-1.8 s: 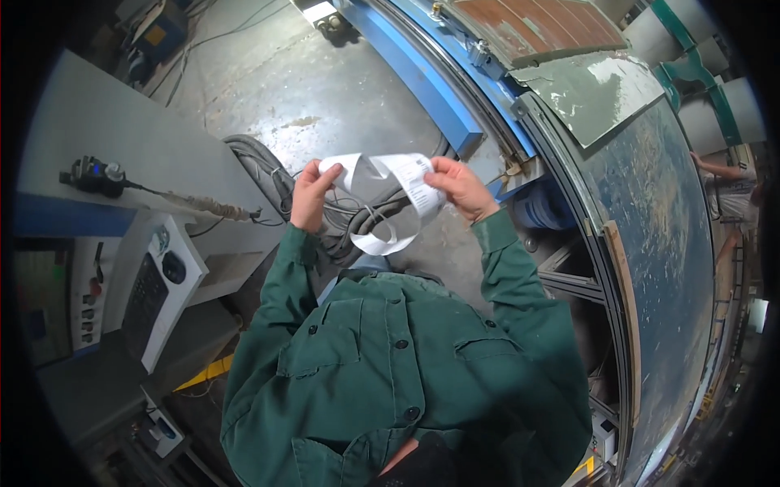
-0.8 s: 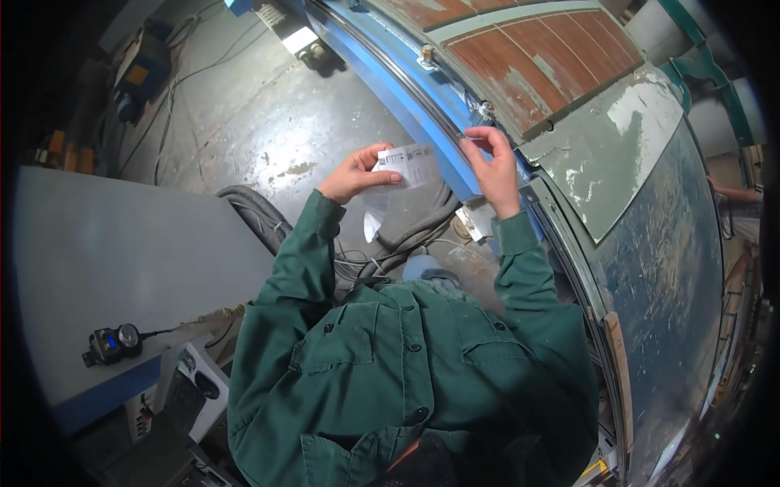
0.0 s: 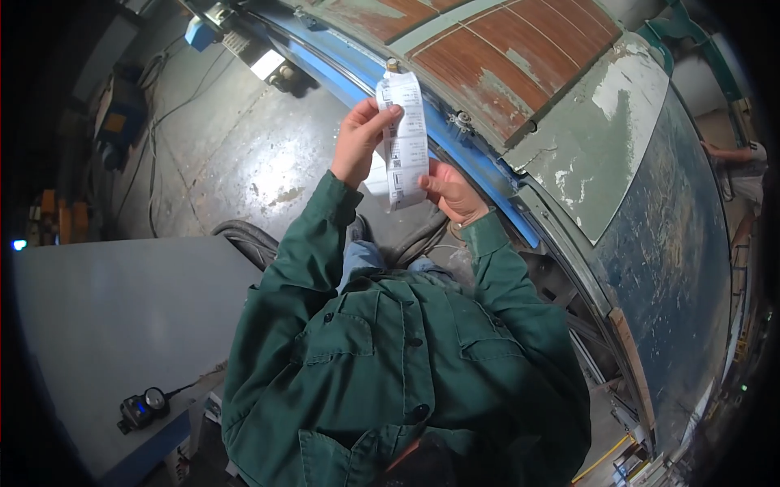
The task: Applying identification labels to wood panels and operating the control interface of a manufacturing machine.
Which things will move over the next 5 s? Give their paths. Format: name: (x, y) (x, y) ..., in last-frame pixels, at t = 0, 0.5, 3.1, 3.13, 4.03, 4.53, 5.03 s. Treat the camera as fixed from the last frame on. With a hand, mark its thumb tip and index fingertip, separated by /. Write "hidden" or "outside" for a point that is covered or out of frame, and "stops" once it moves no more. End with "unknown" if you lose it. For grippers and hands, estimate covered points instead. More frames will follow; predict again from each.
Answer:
long white strip of printed labels: (405, 140) (327, 150) (362, 150) (369, 157) (324, 195) (344, 186) (385, 193)
left hand: (395, 111)/(394, 108) (204, 110)/(206, 109) (400, 199)/(394, 183) (398, 194)/(391, 180) (308, 180)/(308, 177) (228, 185)/(228, 186) (338, 180)/(338, 159)
right hand: (419, 179)/(404, 162) (459, 220)/(447, 205) (420, 190)/(413, 186) (431, 187)/(425, 182) (377, 223)/(359, 202) (466, 204)/(462, 193) (437, 206)/(434, 179)

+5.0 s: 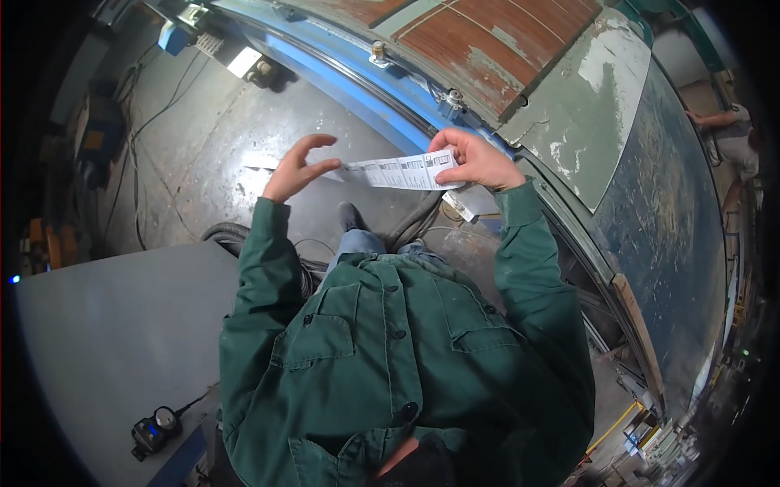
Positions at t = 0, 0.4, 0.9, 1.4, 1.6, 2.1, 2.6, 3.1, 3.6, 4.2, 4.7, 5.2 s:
long white strip of printed labels: (384, 173) (419, 180) (408, 184) (348, 120) (336, 100) (349, 83) (380, 64) (383, 71) (367, 77) (361, 56) (358, 52) (350, 51)
small white printed label: hidden hidden hidden hidden (362, 84) (379, 61) (400, 48) (415, 29) (433, 48) (431, 27) stops
left hand: (332, 165)/(330, 144) (413, 187)/(414, 182) (405, 182)/(407, 180) (345, 115)/(346, 113) (332, 96)/(334, 95) (360, 80)/(363, 76) (388, 68)/(390, 68) (377, 65)/(382, 69) (363, 69)/(365, 72) (358, 56)/(358, 56) (332, 58)/(334, 57) (315, 58)/(316, 58)
right hand: (439, 182)/(433, 155) (447, 181)/(444, 154) (423, 176)/(413, 159) (366, 110)/(359, 95) (357, 90)/(352, 78) (376, 69)/(367, 57) (404, 48)/(399, 40) (419, 37)/(419, 35) (436, 43)/(459, 27) (384, 44)/(386, 47) (394, 36)/(396, 39) (396, 33)/(399, 38)

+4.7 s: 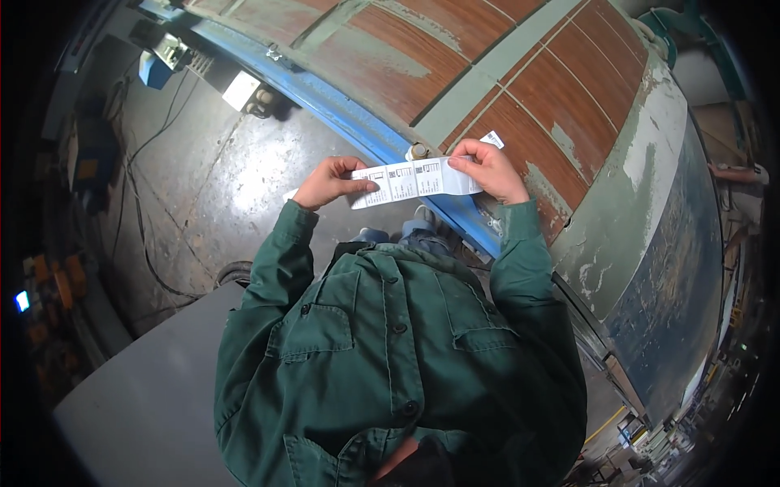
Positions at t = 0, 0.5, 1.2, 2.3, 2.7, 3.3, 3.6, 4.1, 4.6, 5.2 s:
long white strip of printed labels: (405, 181) (395, 179) (360, 199) (397, 180) (387, 183) (409, 169) (402, 170) stops
small white printed label: (428, 178) (429, 173) (376, 187) (529, 92) (527, 92) (537, 87) stops
small white printed label: hidden hidden hidden hidden hidden (420, 157) (427, 160) (429, 169) (436, 164) (442, 152)
left hand: (373, 188)/(373, 181) (351, 185)/(351, 180) (367, 192)/(367, 186) (407, 173)/(408, 172) (395, 173)/(395, 172) (399, 181)/(392, 171) (374, 182)/(370, 176) (360, 186)/(359, 178) (357, 193)/(355, 185) (402, 165)/(404, 155)
right hand: (450, 163)/(451, 165) (452, 157)/(454, 161) (376, 186)/(368, 171) (528, 89)/(531, 85) (524, 89)/(557, 78) (426, 151)/(427, 154) (438, 146)/(441, 150) (448, 149)/(450, 154) (447, 147)/(446, 136) (422, 157)/(407, 142)

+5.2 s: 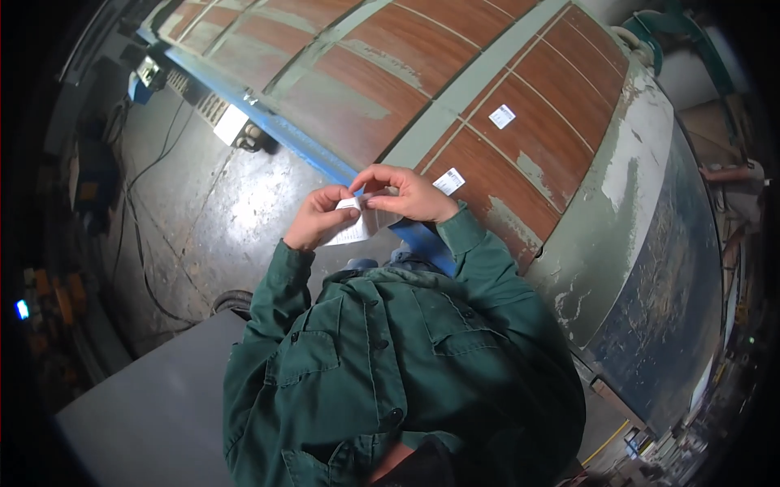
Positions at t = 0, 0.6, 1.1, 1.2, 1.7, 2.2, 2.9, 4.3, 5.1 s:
long white strip of printed labels: (355, 224) (402, 188) (391, 208) (388, 195) (402, 194) (395, 191) (391, 187) (401, 194) (402, 198)
small white printed label: (364, 213) (526, 98) (544, 96) (553, 92) stops
small white printed label: hidden hidden hidden hidden (398, 188) (413, 178) (423, 166) (442, 172) (466, 150)
left hand: (354, 213)/(356, 203) (400, 184)/(398, 183) (396, 191)/(391, 191) (397, 186)/(393, 187) (403, 205)/(387, 191) (365, 205)/(363, 197) (354, 204)/(353, 200) (383, 218)/(377, 198) (391, 195)/(390, 192)
right hand: (371, 206)/(356, 193) (525, 95)/(524, 92) (545, 89)/(565, 83) (542, 96)/(562, 86) (411, 182)/(409, 181) (426, 163)/(430, 167) (437, 152)/(437, 150) (433, 171)/(422, 159) (419, 185)/(407, 174)

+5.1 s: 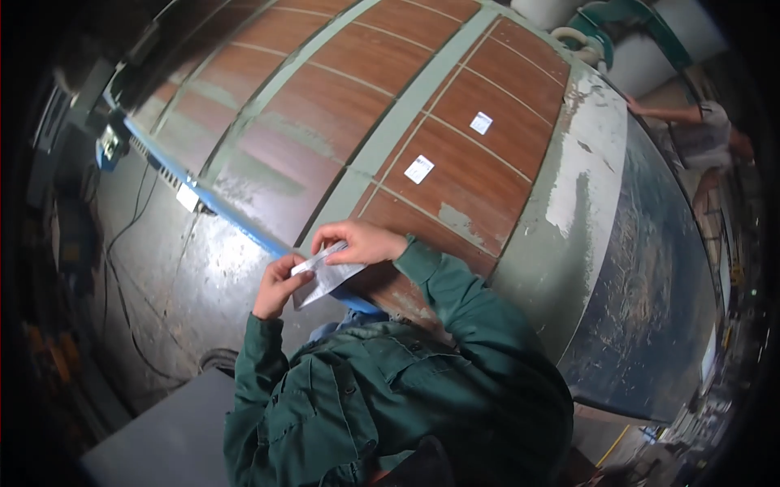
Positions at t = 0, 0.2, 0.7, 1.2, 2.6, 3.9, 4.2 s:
long white strip of printed labels: (322, 275) (330, 274) (366, 237) (341, 246) (332, 250) (291, 273) (306, 286)
small white printed label: (364, 232) (360, 232) (349, 230) (470, 108) (535, 80) stops
left hand: (313, 272)/(312, 269) (317, 266)/(317, 262) (354, 222)/(352, 220) (336, 222)/(337, 222) (344, 242)/(336, 243) (268, 292)/(268, 289) (304, 270)/(307, 264)
right hand: (335, 262)/(323, 253) (336, 261)/(324, 252) (386, 191)/(378, 187) (496, 99)/(492, 87) (390, 162)/(371, 151) (318, 217)/(315, 203) (313, 261)/(297, 248)

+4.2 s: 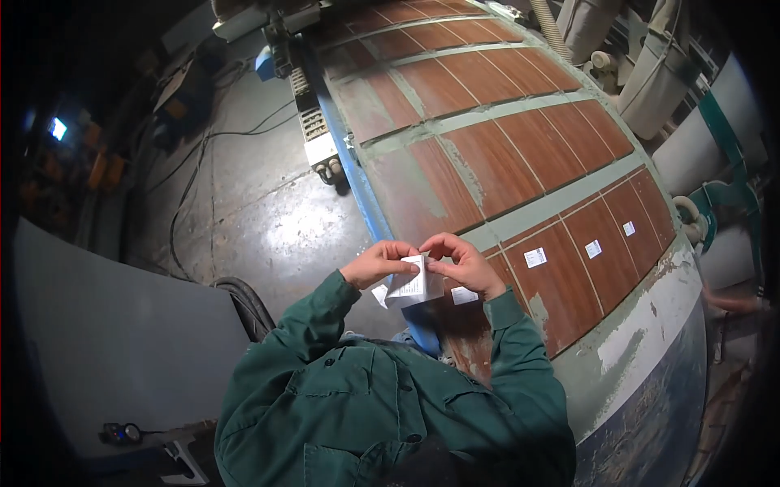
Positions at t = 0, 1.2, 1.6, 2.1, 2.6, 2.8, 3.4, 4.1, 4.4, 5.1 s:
long white strip of printed labels: (409, 281) (459, 277) (441, 257) (450, 273) (427, 305) (357, 322) (292, 460) outside outside outside
small white printed label: (422, 274) (660, 209) (647, 203) (645, 196) (645, 196) (645, 196) hidden hidden hidden hidden
left hand: (416, 269)/(420, 266) (484, 286)/(481, 281) (469, 297)/(471, 288) (497, 289)/(492, 285) (442, 297)/(431, 300) (344, 324)/(339, 336) (281, 476)/(290, 476) outside outside outside
right hand: (430, 266)/(423, 249) (656, 207)/(658, 204) (649, 203)/(663, 197) (634, 200)/(638, 214) (522, 242)/(530, 225) (429, 217)/(432, 197) (214, 456)/(203, 448) (196, 472)/(179, 460) (193, 468)/(179, 458) (193, 462)/(180, 457)

